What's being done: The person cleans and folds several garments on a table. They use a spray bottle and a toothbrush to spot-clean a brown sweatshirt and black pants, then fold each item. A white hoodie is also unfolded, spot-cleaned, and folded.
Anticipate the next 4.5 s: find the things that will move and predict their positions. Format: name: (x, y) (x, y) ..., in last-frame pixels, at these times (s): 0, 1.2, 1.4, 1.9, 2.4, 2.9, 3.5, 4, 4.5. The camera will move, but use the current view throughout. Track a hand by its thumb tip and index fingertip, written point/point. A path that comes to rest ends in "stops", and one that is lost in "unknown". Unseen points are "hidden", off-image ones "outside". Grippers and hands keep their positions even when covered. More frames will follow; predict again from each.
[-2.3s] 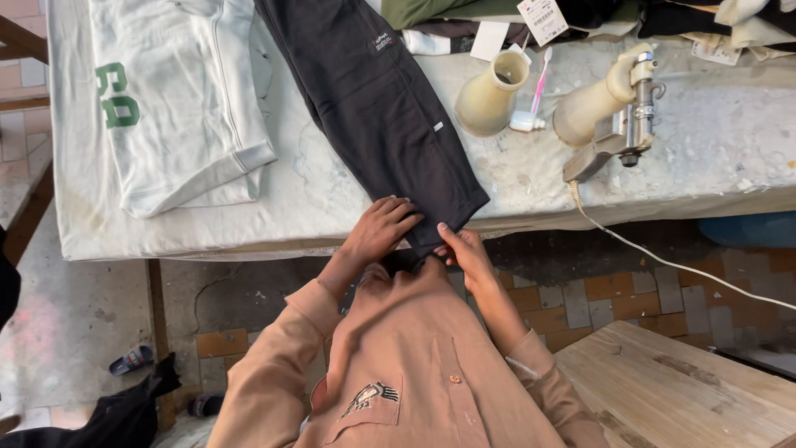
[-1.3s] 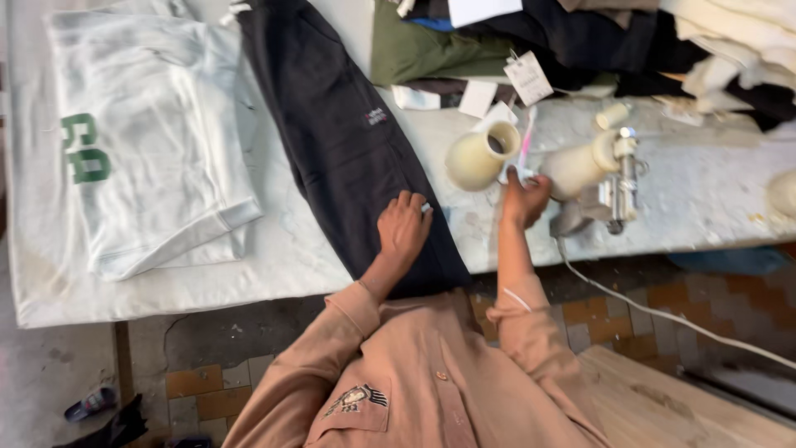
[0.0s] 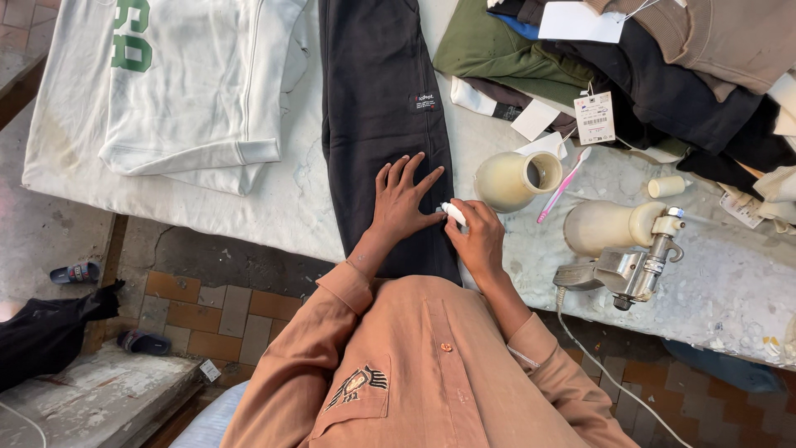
small white dropper bottle: (454, 214) (526, 225) (536, 225) stops
pink and white toothbrush: (563, 185) (563, 185) (563, 185) (577, 169) (469, 235) (471, 218) (461, 209) (464, 220) (464, 206)
left hand: (446, 218)/(444, 167) (446, 217)/(444, 179) (443, 210)/(437, 178) (444, 208)/(438, 172) (446, 220)/(445, 161) (448, 222)/(447, 159) (447, 223)/(447, 158) (446, 224)/(446, 156) (447, 225)/(433, 142)
right hand: (451, 214)/(455, 196) (514, 226)/(534, 226) (529, 221)/(556, 220) (571, 174)/(605, 158) (471, 244)/(469, 220) (474, 226)/(472, 209) (466, 219)/(465, 204) (470, 221)/(468, 212) (466, 215)/(467, 212)

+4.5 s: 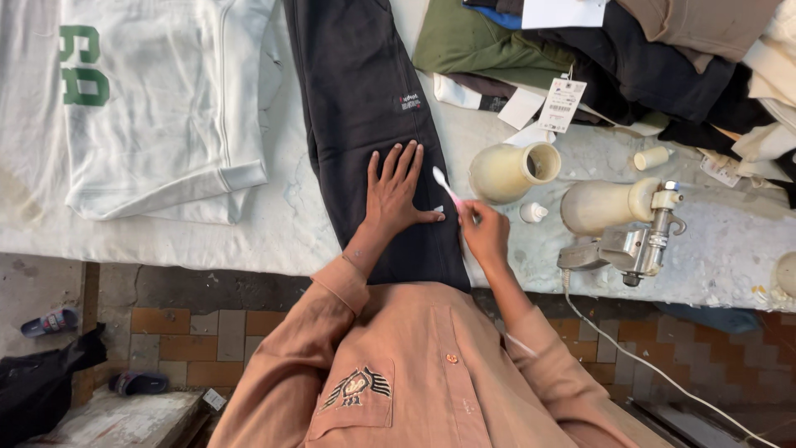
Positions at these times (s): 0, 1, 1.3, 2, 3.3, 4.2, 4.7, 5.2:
pink and white toothbrush: (458, 202) (460, 215) (459, 221) (454, 215) (460, 214) (503, 249) stops
left hand: (444, 223)/(420, 141) (442, 227)/(418, 144) (442, 227)/(418, 144) (442, 221)/(418, 138) (442, 222)/(419, 139) (417, 235)/(419, 216) (414, 226)/(419, 211) (416, 224)/(428, 195)
right hand: (462, 210)/(461, 207) (466, 217)/(465, 213) (462, 213)/(464, 209) (459, 205)/(457, 202) (463, 212)/(466, 209) (451, 227)/(452, 212) (433, 212)/(433, 205) (442, 217)/(449, 216)

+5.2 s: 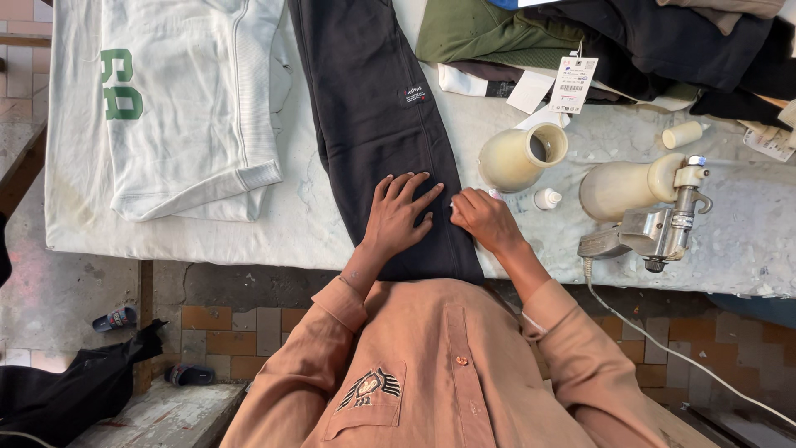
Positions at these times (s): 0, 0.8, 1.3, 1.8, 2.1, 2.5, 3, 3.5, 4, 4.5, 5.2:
black pants: (379, 122) (379, 122) (379, 122) (379, 122) (379, 122) (379, 122) (379, 122) (379, 122) (393, 119) (328, 139) (396, 132)
pink and white toothbrush: (517, 237) (517, 237) (504, 233) (483, 214) (481, 225) (478, 222) (548, 235) (554, 232) stops
left hand: (430, 215)/(440, 186) (426, 218)/(437, 189) (449, 226)/(428, 175) (454, 228)/(422, 168) (453, 228)/(421, 167) (453, 226)/(424, 167) (437, 184)/(431, 139) (381, 228)/(353, 205) (360, 101)/(359, 105) outside (401, 260)/(416, 231)
right hand: (456, 208)/(462, 206) (543, 251)/(547, 249) (507, 245)/(508, 235) (491, 227)/(485, 208) (488, 228)/(479, 211) (484, 228)/(484, 214) (547, 258)/(562, 242) (401, 292)/(416, 269) (441, 271)/(437, 248) (420, 324)/(422, 301) (468, 289)/(471, 286)

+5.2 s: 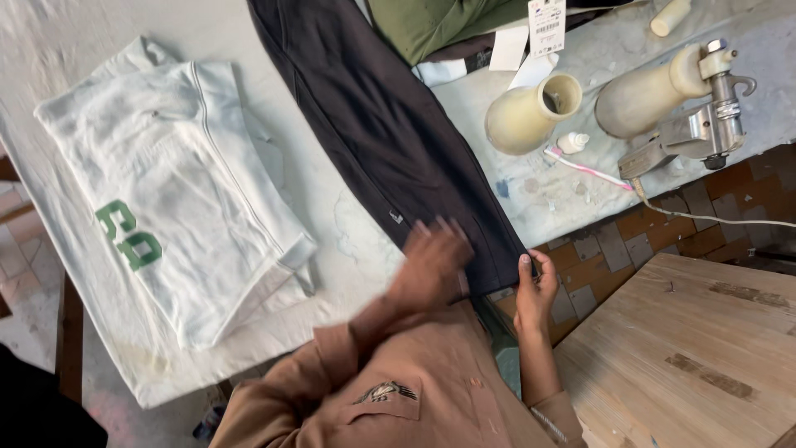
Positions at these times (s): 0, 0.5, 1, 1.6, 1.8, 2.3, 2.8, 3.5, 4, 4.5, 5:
black pants: (386, 143) (401, 163) (395, 149) (390, 127) (388, 127) (385, 115) (403, 143) (465, 89) (470, 102) (408, 143) (392, 160)
left hand: (453, 260)/(454, 227) (460, 318)/(456, 292) (479, 312)/(468, 294) (451, 291)/(470, 269) (447, 289)/(455, 262) (343, 147)/(339, 146) outside outside (301, 10)/(293, 7) (247, 56)/(247, 31) (408, 256)/(404, 248)
right hand: (523, 255)/(523, 250) (511, 254)/(512, 248) (497, 253)/(501, 236) (503, 249)/(498, 270) (505, 275)/(520, 275) (499, 257)/(497, 246) (586, 216)/(579, 240) (734, 218)/(732, 210) (766, 197)/(739, 205) (574, 307)/(572, 301) (522, 266)/(509, 260)

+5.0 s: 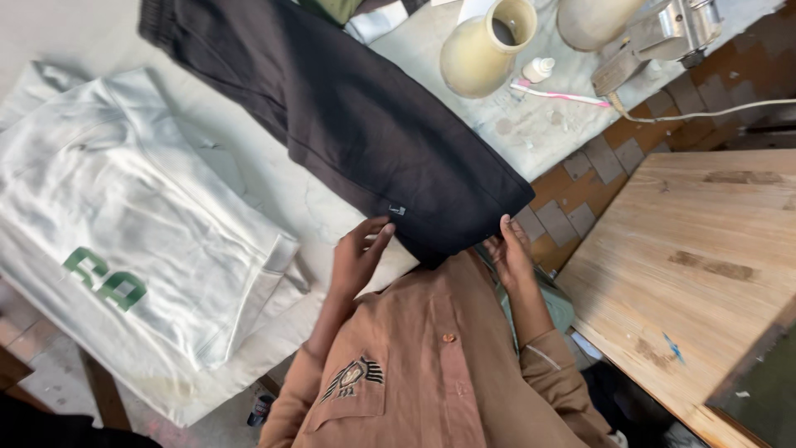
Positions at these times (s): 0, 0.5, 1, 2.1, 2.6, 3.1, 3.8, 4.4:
black pants: (348, 131) (360, 134) (335, 109) (341, 120) (358, 120) (385, 172) (323, 116) (404, 183)
left hand: (389, 228)/(384, 219) (258, 78)/(229, 99) outside (392, 206)/(373, 197) (427, 239)/(429, 237) (222, 251)/(264, 210) (327, 192)/(297, 189) (350, 267)/(295, 241)
right hand: (507, 209)/(493, 205) (505, 246)/(486, 231) (474, 215)/(448, 213) (493, 226)/(488, 238) (473, 199)/(465, 201) (524, 14)/(459, 26) (396, 140)/(401, 122) (484, 138)/(498, 54)

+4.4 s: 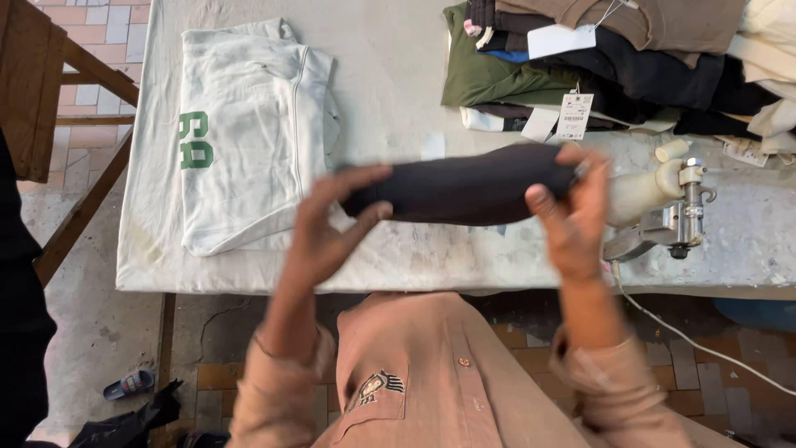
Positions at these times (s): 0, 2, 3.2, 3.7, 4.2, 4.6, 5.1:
black pants: (460, 187) outside outside outside outside outside hidden
white hoodie with green print: (255, 137) (255, 137) (342, 114) (338, 71) (334, 29) (345, 150) (346, 163)
left hand: (392, 215)/(382, 167) (490, 288)/(516, 266) outside unknown
right hand: (522, 192)/(555, 156) (540, 167)/(530, 135) unknown

